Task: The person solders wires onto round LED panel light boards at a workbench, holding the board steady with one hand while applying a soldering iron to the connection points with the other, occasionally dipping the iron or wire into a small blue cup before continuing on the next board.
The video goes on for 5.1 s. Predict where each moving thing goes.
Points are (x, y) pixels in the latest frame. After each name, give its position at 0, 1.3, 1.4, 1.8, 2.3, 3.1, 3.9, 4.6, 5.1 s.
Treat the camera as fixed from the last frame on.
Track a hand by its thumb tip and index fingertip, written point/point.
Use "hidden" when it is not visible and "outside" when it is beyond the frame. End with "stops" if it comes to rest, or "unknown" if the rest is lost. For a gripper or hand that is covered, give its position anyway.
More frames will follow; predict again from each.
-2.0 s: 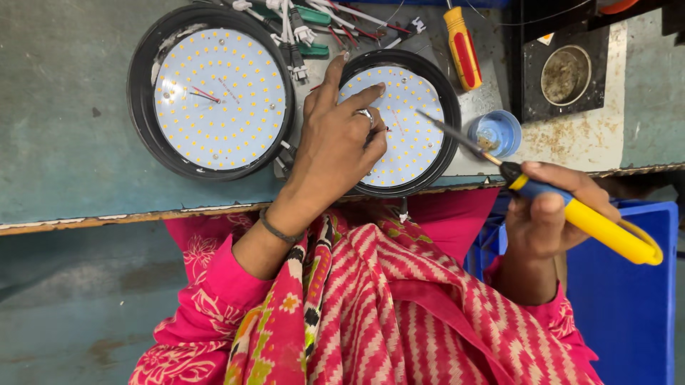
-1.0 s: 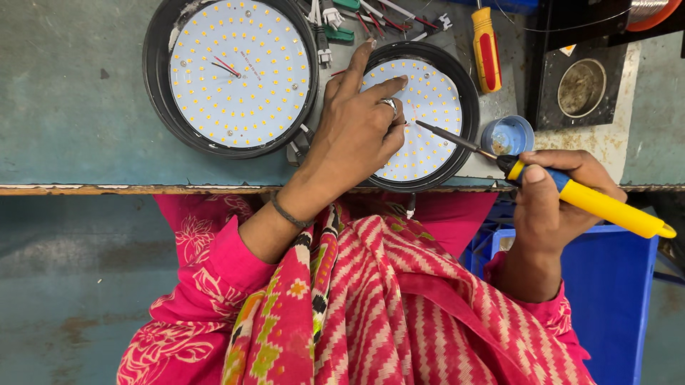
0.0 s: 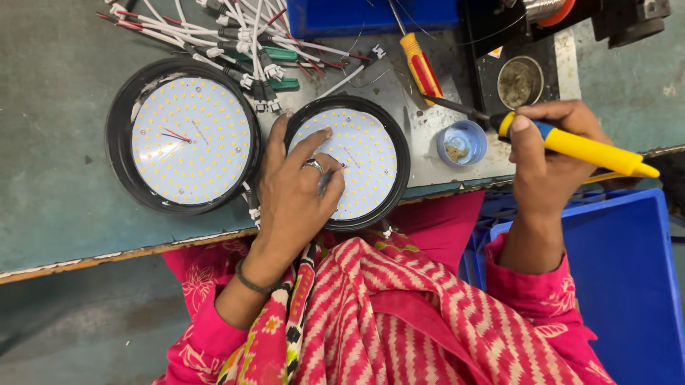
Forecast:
yellow and blue soldering iron: (541, 133) (549, 151) (532, 151) (509, 149) (516, 147) (508, 145) (509, 141) (518, 140) (560, 129)
round LED panel in black housing: (342, 163) (372, 137) (372, 137) (373, 136) (375, 136) (375, 134) (375, 134) (376, 134) (369, 135)
left hand: (336, 172)/(330, 170) (362, 149)/(355, 143) (363, 147)/(355, 141) (362, 142)/(355, 139) (363, 143)/(356, 140) (365, 142)/(357, 136) (365, 142)/(357, 136) (365, 143)/(358, 136) (372, 194)/(377, 175)
right hand: (523, 114)/(528, 120) (551, 135)/(556, 132) (524, 137)/(530, 133) (500, 141)/(505, 137) (504, 135)/(512, 133) (497, 132)/(499, 137) (498, 128)/(501, 131) (510, 126)/(514, 124) (576, 122)/(566, 121)

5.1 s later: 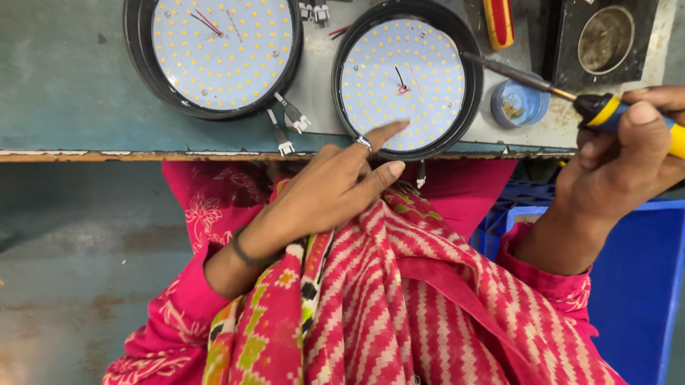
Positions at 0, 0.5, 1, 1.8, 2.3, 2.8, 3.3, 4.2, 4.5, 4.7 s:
yellow and blue soldering iron: (626, 118) (628, 144) (543, 116) (503, 102) (587, 123) (600, 125) (573, 109) (568, 99) (551, 97) (556, 104)
round LED panel in black housing: (405, 83) (405, 59) (412, 72) (422, 90) (423, 93) (422, 93) (433, 96) (423, 97) (425, 97) (432, 96)
small blue cup: (520, 103) (520, 103) (520, 103) (520, 103) (520, 103) (520, 103) (520, 103) (486, 102) (473, 111) (479, 114)
left hand: (394, 154)/(403, 134) (355, 46)/(340, 45) unknown
right hand: (650, 111)/(634, 110) (660, 158)/(646, 135) (541, 137)/(561, 97) (493, 119)/(505, 77) (565, 142)/(611, 98) (546, 128)/(608, 101) (495, 125)/(576, 92) (463, 137)/(577, 96) (453, 144)/(554, 87) (457, 142)/(557, 89)

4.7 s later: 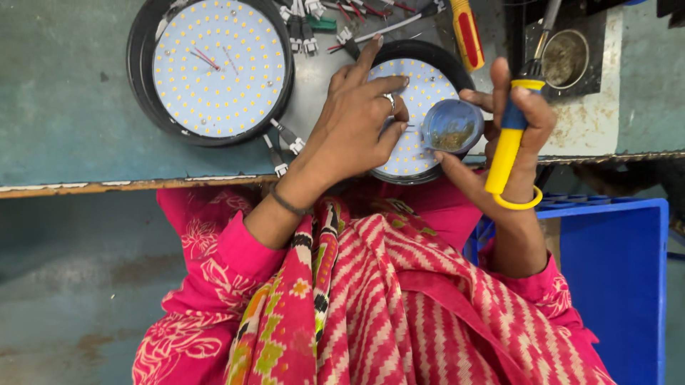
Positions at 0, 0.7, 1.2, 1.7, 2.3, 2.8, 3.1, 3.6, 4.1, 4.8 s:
yellow and blue soldering iron: (516, 115) (499, 125) (502, 128) (510, 125) (574, 126) (590, 125) (581, 141) (579, 169) (608, 181) (552, 173)
round LED panel in black housing: (410, 113) (414, 115) (415, 115) (415, 115) (421, 117) (418, 118) (406, 119) (393, 124) (405, 122) (410, 116)
small blue cup: (452, 127) (443, 122) (444, 126) (447, 128) (495, 118) (514, 108) (500, 112) stops
left hand: (397, 126)/(397, 123) (402, 126)/(400, 123) (402, 129)/(401, 123) (402, 126)/(400, 120) (403, 127)/(396, 123) (396, 129)/(391, 125) (383, 127)/(380, 126) (381, 131)/(377, 128) (389, 132)/(383, 128) (390, 128)/(384, 126)
right hand: (436, 154)/(513, 103) (428, 148)/(486, 117) (431, 150)/(490, 120) (433, 152)/(499, 118) (476, 151)/(587, 112) (493, 131)/(605, 114) (497, 142)/(587, 133) (499, 161)/(594, 163) (575, 190)/(648, 155) (553, 162)/(545, 161)

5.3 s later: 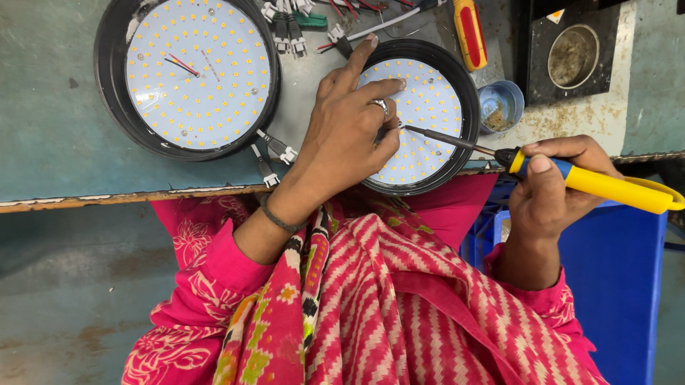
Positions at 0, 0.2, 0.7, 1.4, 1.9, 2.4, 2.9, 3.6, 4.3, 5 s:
yellow and blue soldering iron: (546, 169) (545, 169) (546, 166) (551, 168) (558, 172) (677, 108) (635, 71) (634, 97) (541, 154) (557, 149)
round LED panel in black housing: (409, 119) (408, 119) (408, 120) (408, 121) (410, 122) (418, 120) (396, 126) (391, 124) stops
left hand: (392, 130)/(385, 127) (392, 131)/(384, 130) (392, 133)/(385, 131) (392, 135)/(383, 132) (395, 135)/(386, 132) (401, 129)/(394, 126) (382, 136)/(371, 135) (376, 136)/(367, 132) stops
right hand: (544, 156)/(537, 157) (547, 154)/(538, 154) (544, 152)/(541, 148) (543, 153)/(540, 150) (542, 156)/(541, 153) (674, 112)/(678, 100) (620, 45)/(626, 49) (632, 83)/(635, 84) (535, 138)/(541, 135) (554, 135)/(563, 128)

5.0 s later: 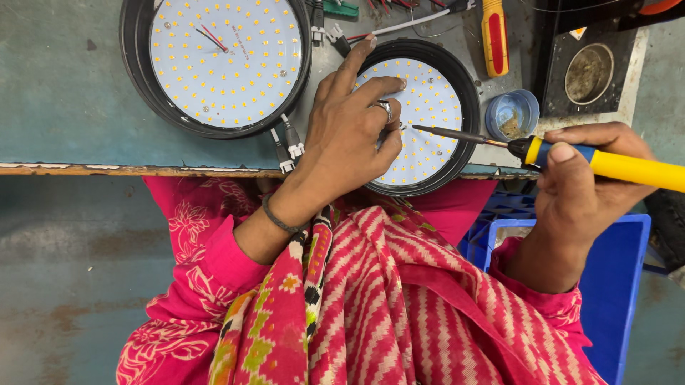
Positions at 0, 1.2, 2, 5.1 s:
round LED panel in black housing: (409, 119) (408, 120) (407, 121) outside
round LED panel in black housing: (224, 51) (224, 51) (224, 51) (285, 38)
left hand: (392, 133)/(385, 128) (391, 133)/(384, 128) (390, 135)/(383, 130) outside
right hand: (564, 143)/(573, 138) (551, 135)/(556, 133) (572, 135)/(580, 134) (563, 156)/(575, 152)

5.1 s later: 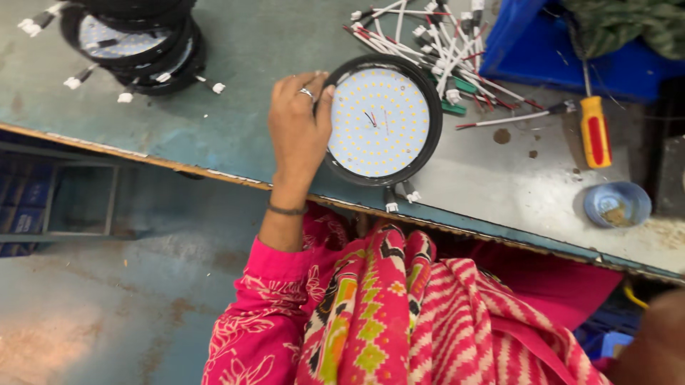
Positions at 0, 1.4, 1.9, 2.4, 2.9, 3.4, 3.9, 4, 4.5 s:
yellow and blue soldering iron: hidden (563, 219) (562, 220) (564, 181) (559, 176) (570, 192) (675, 215) (673, 216) (671, 239)
round LED panel in black housing: (378, 122) (496, 189) (484, 179) (485, 172) (483, 166) (485, 174) (480, 172) (480, 174) (481, 182)
small blue cup: (616, 205) (616, 205) (616, 205) (616, 205) (616, 205) (616, 205) (616, 205) (616, 205) (610, 223)
left hand: (330, 92)/(326, 80) (505, 172)/(486, 171) (491, 168)/(467, 166) (495, 151)/(470, 158) (486, 160)/(487, 153) (493, 180)/(484, 173) (474, 180)/(477, 177) (474, 179)/(475, 178) (477, 184)/(468, 183)
right hand: outside (533, 227)/(559, 204) (510, 222)/(555, 205) (527, 192)/(570, 163) (543, 187)/(562, 158) (542, 196)/(580, 172) (584, 215)/(681, 202) (578, 216)/(676, 202) (576, 243)/(662, 226)

